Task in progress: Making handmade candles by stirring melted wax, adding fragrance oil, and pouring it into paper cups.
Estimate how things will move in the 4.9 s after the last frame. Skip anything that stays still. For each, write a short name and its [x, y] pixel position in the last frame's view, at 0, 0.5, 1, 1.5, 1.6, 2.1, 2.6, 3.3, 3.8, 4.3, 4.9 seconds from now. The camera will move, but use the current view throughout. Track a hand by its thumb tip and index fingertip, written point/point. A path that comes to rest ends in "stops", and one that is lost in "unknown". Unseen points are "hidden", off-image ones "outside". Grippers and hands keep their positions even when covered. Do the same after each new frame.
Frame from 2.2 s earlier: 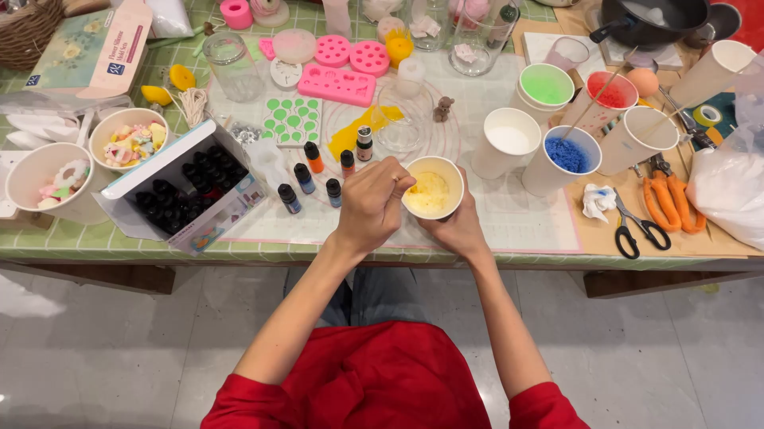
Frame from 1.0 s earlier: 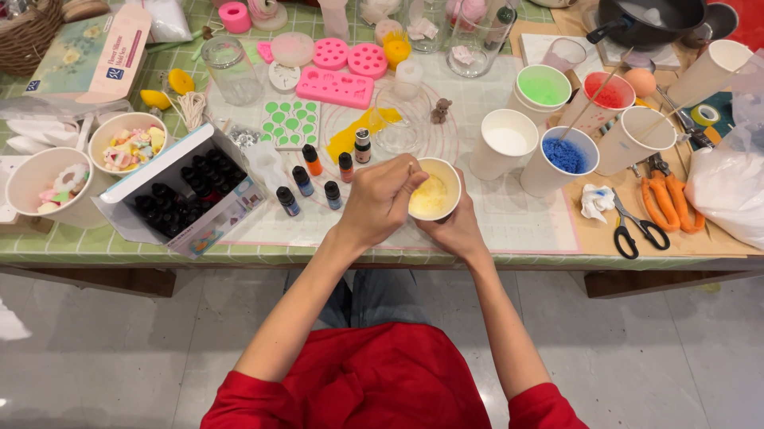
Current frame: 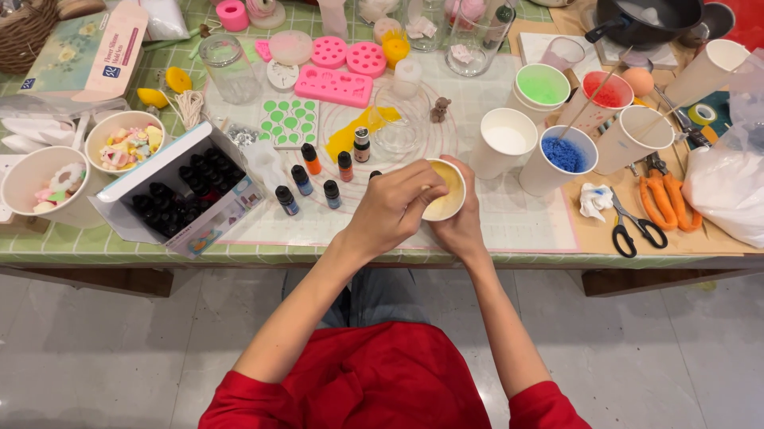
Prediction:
paper cup of yellow wax: [441, 191] [452, 178] [456, 184] [459, 184] [458, 185] [451, 184] [445, 188] stops
wooden stirring stick: [432, 191] [423, 172] [446, 161] [459, 157] [457, 157] [449, 156] [442, 158] [441, 146] [422, 171] [428, 176] [421, 179]
left hand: [440, 191]/[438, 188] [418, 173]/[416, 172] [458, 163]/[450, 162] [469, 162]/[460, 158] [466, 159]/[456, 156] [458, 156]/[443, 162] [454, 152]/[443, 160] [454, 142]/[438, 150] [432, 155]/[422, 167] [437, 173]/[431, 177] [431, 167]/[423, 175]
right hand: [425, 196]/[445, 160] [421, 204]/[444, 170] [421, 195]/[466, 162] [420, 197]/[468, 162] [417, 200]/[462, 165] [422, 204]/[454, 164] [424, 213]/[439, 169] stops

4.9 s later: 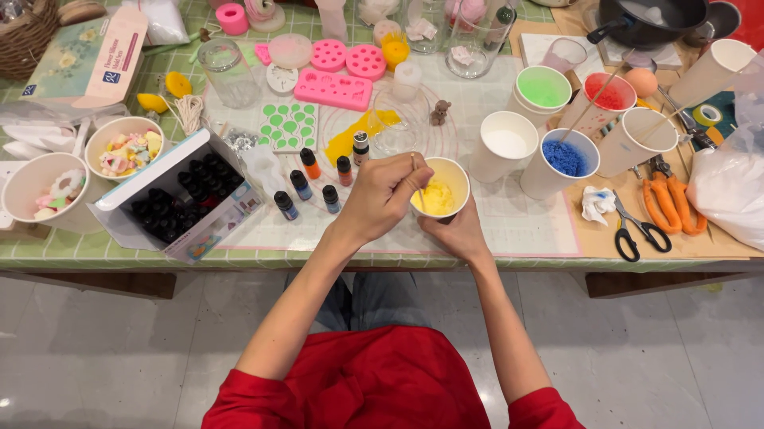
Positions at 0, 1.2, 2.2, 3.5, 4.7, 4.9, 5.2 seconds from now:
wooden stirring stick: [418, 184] [424, 177] [422, 164] [429, 189] [427, 191] [426, 190] [419, 186]
left hand: [427, 172]/[420, 180] [435, 176]/[428, 179] [431, 162]/[422, 162] [431, 189]/[430, 188] [430, 189]/[431, 189] [433, 192]/[430, 193] [423, 184]/[424, 184]
right hand: [420, 219]/[435, 177] [415, 209]/[447, 166] [413, 212]/[438, 170] [414, 209]/[455, 168] stops

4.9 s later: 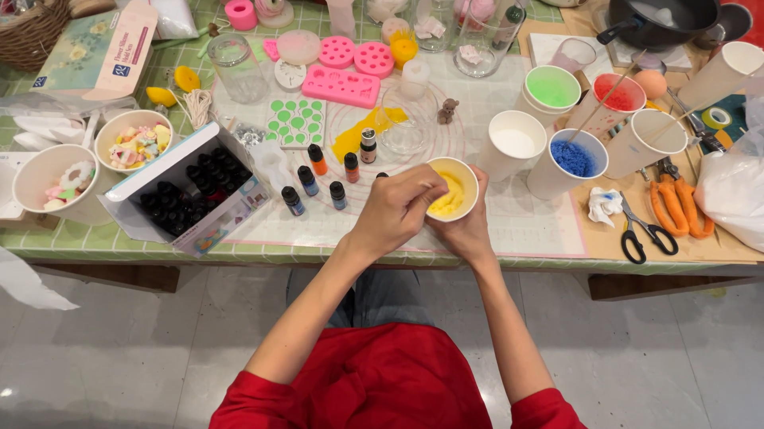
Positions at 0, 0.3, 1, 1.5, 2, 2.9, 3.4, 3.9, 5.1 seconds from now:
wooden stirring stick: [434, 187] [428, 183] [428, 180] [424, 182] [421, 182] [426, 158] [420, 122] stops
cardboard box of dye bottles: [186, 192] [186, 192] [186, 192] [186, 192] [186, 192] [186, 192] [186, 192] [186, 192] [217, 179]
left hand: [441, 189]/[438, 190] [431, 181]/[432, 182] [429, 180]/[428, 180] [430, 181]/[426, 184] [428, 182]/[423, 186] [438, 144]/[431, 151] [433, 152]/[411, 95] [224, 243]/[234, 226] [184, 179]/[184, 180]
right hand: [419, 209]/[461, 167] [420, 208]/[460, 169] [418, 209]/[458, 169] [417, 212]/[458, 169] [416, 212]/[458, 170] [419, 218]/[445, 172] [421, 215]/[455, 171] [477, 210]/[513, 192] [253, 238]/[245, 232]

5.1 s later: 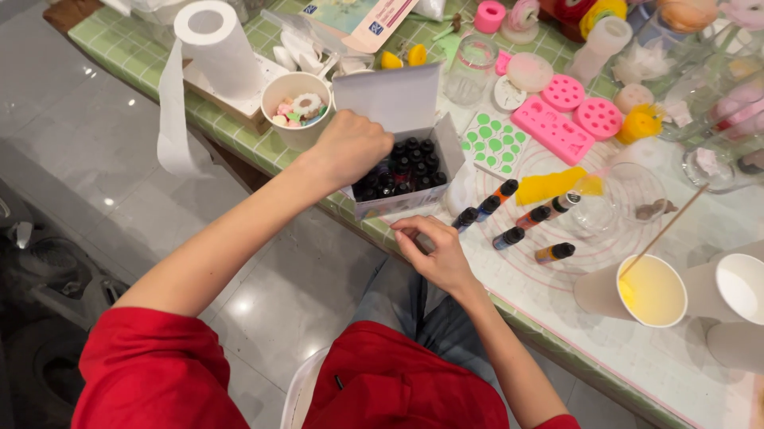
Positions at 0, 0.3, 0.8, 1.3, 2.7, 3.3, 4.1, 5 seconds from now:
brown dye bottle: hidden [402, 161] [471, 243] [496, 282] [697, 308] [692, 268] [685, 265] [683, 270]
black bottle cap: hidden [387, 140] [477, 208] [515, 268] outside [726, 326] stops
left hand: [370, 150]/[370, 150] [376, 137]/[381, 125] [469, 217]/[492, 187] [485, 288]/[493, 275] [667, 268]/[661, 293] [681, 272]/[671, 269] [677, 272]/[660, 269] [664, 256]/[668, 256]
right hand: [400, 235]/[397, 226] [417, 233]/[411, 225] [468, 249]/[454, 226] [517, 259]/[519, 233] [729, 349]/[750, 344] [688, 330]/[707, 312] [686, 329]/[701, 311] [679, 328]/[708, 309]

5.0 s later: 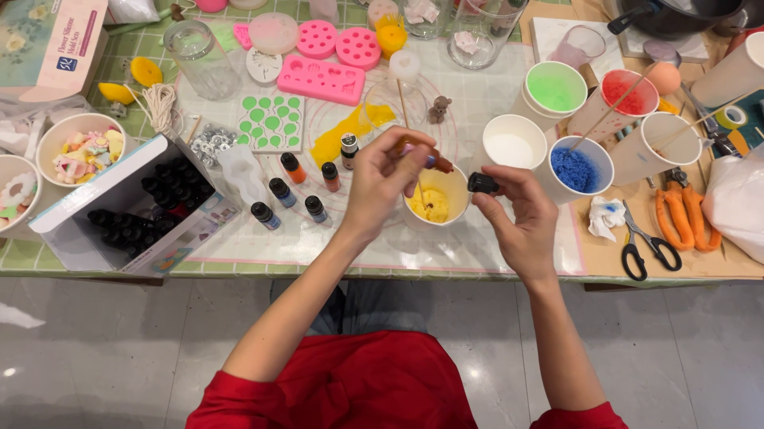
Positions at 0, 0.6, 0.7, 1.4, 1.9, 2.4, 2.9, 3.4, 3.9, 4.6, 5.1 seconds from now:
paper cup of yellow wax: [436, 195] [436, 195] [436, 195] [436, 195] [436, 195] [436, 195] [428, 198] [422, 205] [425, 207] stops
wooden stirring stick: [407, 125] [407, 125] [407, 125] [407, 125] [407, 125] [407, 125] [407, 125] [400, 228] [396, 204] [392, 216] [397, 220]
brown dye bottle: [425, 156] [373, 196] [362, 200] [335, 255] [287, 232] [245, 209] [241, 216] [236, 221] stops
black bottle cap: [482, 184] [415, 196] [408, 196] [354, 243] [291, 222] [238, 200] [232, 209] stops
left hand: [425, 148]/[432, 146] [380, 203]/[389, 183] [368, 206]/[377, 184] [352, 259]/[333, 249] [306, 236]/[280, 204] [261, 218]/[227, 204] [256, 224]/[219, 207] [413, 236]/[410, 230] [394, 205]/[394, 206] [404, 221]/[402, 222] [397, 222]/[395, 218]
right hand: [476, 197]/[486, 170] [427, 193]/[425, 191] [431, 181]/[428, 194] [361, 233]/[377, 228] [368, 258]/[354, 228] [420, 232]/[485, 165] [410, 220]/[440, 176] [406, 233]/[436, 178] [411, 228]/[435, 177] [410, 229]/[434, 179] [411, 226]/[442, 177]

